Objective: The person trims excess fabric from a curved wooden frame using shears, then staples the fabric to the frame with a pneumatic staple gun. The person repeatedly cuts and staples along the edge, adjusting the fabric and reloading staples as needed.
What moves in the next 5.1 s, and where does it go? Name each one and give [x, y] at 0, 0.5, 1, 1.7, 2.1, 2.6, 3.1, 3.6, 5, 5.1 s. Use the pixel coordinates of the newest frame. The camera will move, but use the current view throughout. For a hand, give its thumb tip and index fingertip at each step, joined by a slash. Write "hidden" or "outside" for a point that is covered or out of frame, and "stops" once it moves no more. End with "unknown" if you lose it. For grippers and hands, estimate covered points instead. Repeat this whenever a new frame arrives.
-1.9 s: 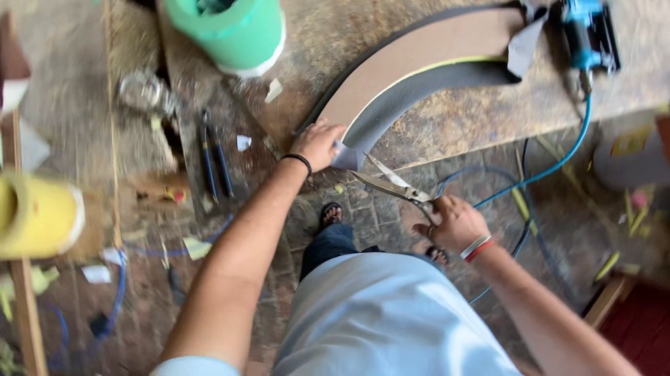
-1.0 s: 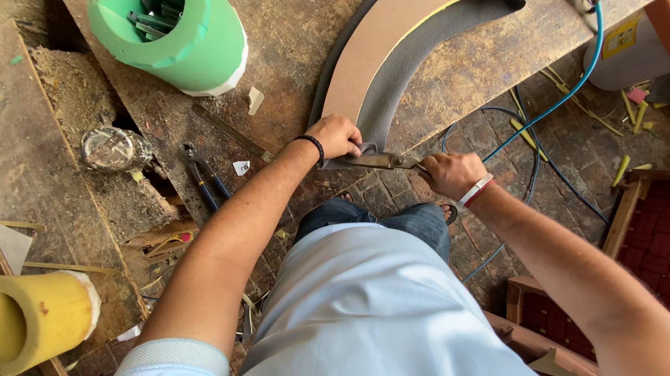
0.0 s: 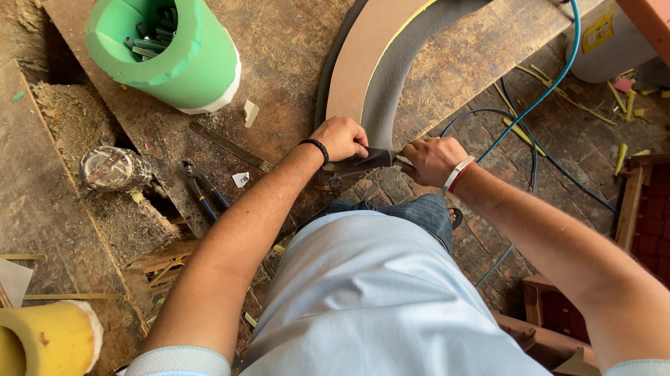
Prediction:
large metal shears: [389, 159] [417, 219] [383, 263] [370, 230] [395, 236] [469, 181] [387, 122] [342, 101] [366, 114] [379, 134]
light gray fabric offcut: hidden hidden hidden [395, 178] [367, 179] hidden hidden hidden hidden hidden
left hand: [367, 155]/[366, 147] [346, 167]/[335, 160] [397, 187]/[387, 178] [393, 191]/[383, 190] [364, 176]/[361, 177] [383, 181]/[378, 177] [334, 157]/[329, 157] [310, 150]/[306, 152] [307, 169]/[309, 166] [302, 173]/[303, 170]
right hand: [401, 169]/[411, 154] [418, 258]/[427, 245] [401, 290]/[377, 302] [364, 246]/[352, 260] [400, 263]/[385, 276] [496, 209]/[516, 197] [417, 118]/[415, 98] [367, 87]/[354, 75] [402, 102]/[407, 99] [408, 117]/[423, 122]

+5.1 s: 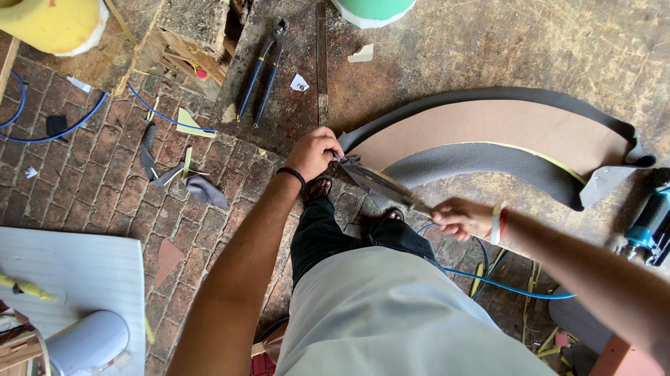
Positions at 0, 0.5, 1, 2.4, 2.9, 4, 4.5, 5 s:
large metal shears: [406, 198] [361, 197] [349, 188] [532, 257] [547, 245] [541, 298] outside outside
curved wooden frame with gray fabric: [487, 122] [487, 122] [487, 122] [487, 122] [487, 122] [487, 122] [413, 120] [437, 121]
left hand: [340, 154]/[343, 154] [329, 154]/[329, 150] [329, 159]/[330, 154] [544, 198]/[543, 194] [608, 194]/[615, 184] [571, 211]/[565, 192] [590, 197]/[604, 167] [590, 186]/[579, 174]
right hand: [432, 217]/[435, 227] [381, 210]/[382, 233] [355, 198]/[357, 218] [508, 271]/[481, 272] [517, 261]/[492, 265] [503, 307]/[487, 308] [660, 271]/[651, 285] [626, 238]/[646, 235]

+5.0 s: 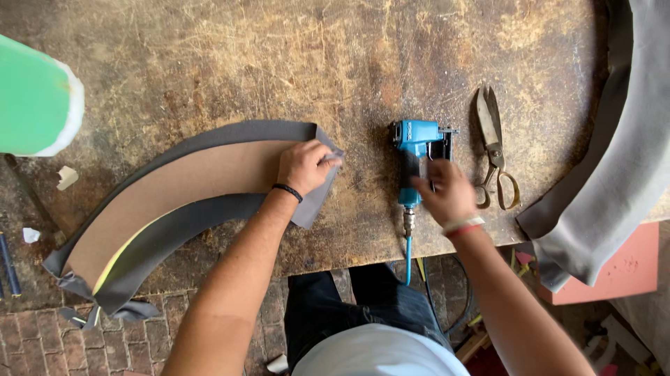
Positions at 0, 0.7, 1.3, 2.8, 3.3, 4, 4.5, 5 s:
large metal shears: [494, 151] [494, 151] [494, 151] [476, 165] [358, 207] [334, 221] [338, 287] [264, 300]
curved wooden frame with gray fabric: [183, 178] [167, 188] [167, 188] [166, 197] [177, 215] stops
blue pneumatic staple gun: [421, 159] [377, 154] [362, 168] [404, 210] stops
triangular gray fabric scrap: hidden hidden hidden hidden hidden hidden [276, 118] [264, 86]
left hand: [341, 162]/[327, 156] [332, 145]/[321, 149] [332, 145]/[322, 147] [313, 208]/[313, 203] [317, 212]/[318, 211] [317, 207]/[318, 204] [271, 144]/[255, 126] [333, 237]/[323, 228]
right hand: [416, 184]/[434, 170] [381, 172]/[392, 160] [371, 186]/[381, 176] [464, 191]/[487, 195] [381, 213]/[384, 185] [363, 225]/[367, 204] [333, 309]/[339, 328] [247, 313]/[232, 323]

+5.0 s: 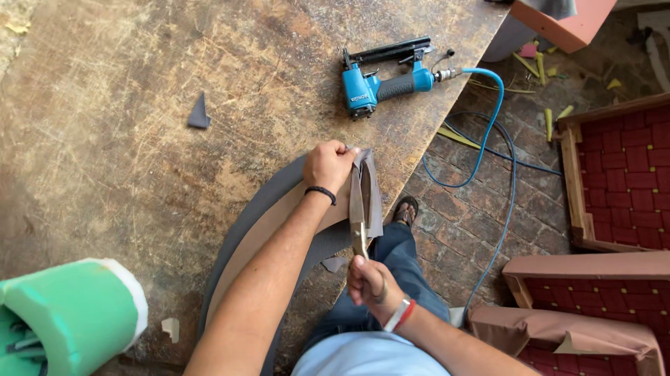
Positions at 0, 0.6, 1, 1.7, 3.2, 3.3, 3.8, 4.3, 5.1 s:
large metal shears: [359, 230] [364, 226] [373, 212] [410, 154] [432, 262] [428, 285] [390, 274] [413, 269] [386, 226]
left hand: [358, 150]/[345, 155] [353, 150]/[342, 156] [343, 146]/[334, 153] [332, 148]/[330, 159] [366, 210]/[362, 220] [365, 207]/[362, 218] [371, 212]/[371, 217] [374, 221]/[371, 227] [356, 215]/[356, 226]
right hand: [361, 258]/[361, 279] [356, 251]/[366, 272] [369, 245]/[381, 266] [442, 148]/[455, 175] [451, 285]/[455, 294] [442, 308]/[446, 316] [392, 296]/[386, 305] [439, 274]/[431, 293] [415, 232]/[419, 247]

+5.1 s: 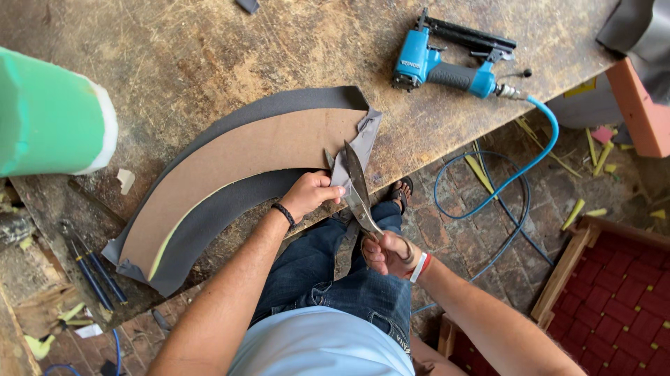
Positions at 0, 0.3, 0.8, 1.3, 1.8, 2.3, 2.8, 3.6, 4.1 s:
large metal shears: [363, 213] [362, 192] [353, 229] [308, 248] [298, 250] [285, 237] [282, 265] [259, 270] [242, 255]
left hand: [345, 189]/[339, 199] [337, 190]/[334, 195] [279, 194]/[270, 181] [286, 186]/[290, 178] [290, 188]/[288, 179] [290, 189]/[284, 188] [259, 199]/[257, 199] [226, 215]/[222, 212] [225, 212]/[220, 212]
right hand: [388, 236]/[384, 252] [386, 216]/[394, 231] [372, 253]/[394, 260] [310, 267]/[319, 283] [301, 266]/[308, 285] [289, 252]/[309, 277] [288, 282]/[305, 305] [275, 287]/[295, 304] [258, 275]/[282, 286]

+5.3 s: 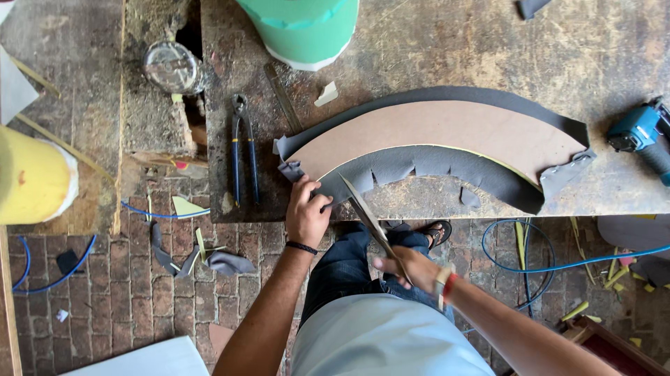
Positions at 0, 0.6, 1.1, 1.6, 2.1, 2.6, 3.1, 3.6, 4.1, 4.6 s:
large metal shears: [377, 230] [367, 225] [459, 238] [628, 160] [651, 72] stops
curved wooden frame with gray fabric: [429, 123] [429, 123] [429, 123] [412, 136] [422, 132] [425, 164] [440, 167] [415, 156] [414, 167] [390, 172]
blue pneumatic staple gun: [644, 136] [644, 136] [644, 136] [644, 136] [644, 136] [644, 136] [644, 136] [644, 136] [644, 136] [651, 161]
left hand: [327, 205]/[326, 203] [325, 202]/[322, 204] [336, 207]/[328, 200] [491, 182]/[544, 125] [496, 132]/[549, 85] [535, 127]/[528, 98] [519, 125]/[514, 132] [506, 99]/[505, 108] [511, 117]/[516, 98] [493, 115]/[493, 92]
right hand: [376, 261]/[388, 270] [367, 257]/[386, 268] [450, 277]/[462, 289] [592, 179]/[581, 194] [566, 120]/[575, 117] [525, 144]/[537, 148] [540, 121]/[521, 141] [499, 127]/[485, 143] [503, 125]/[487, 131] [612, 177]/[659, 143]

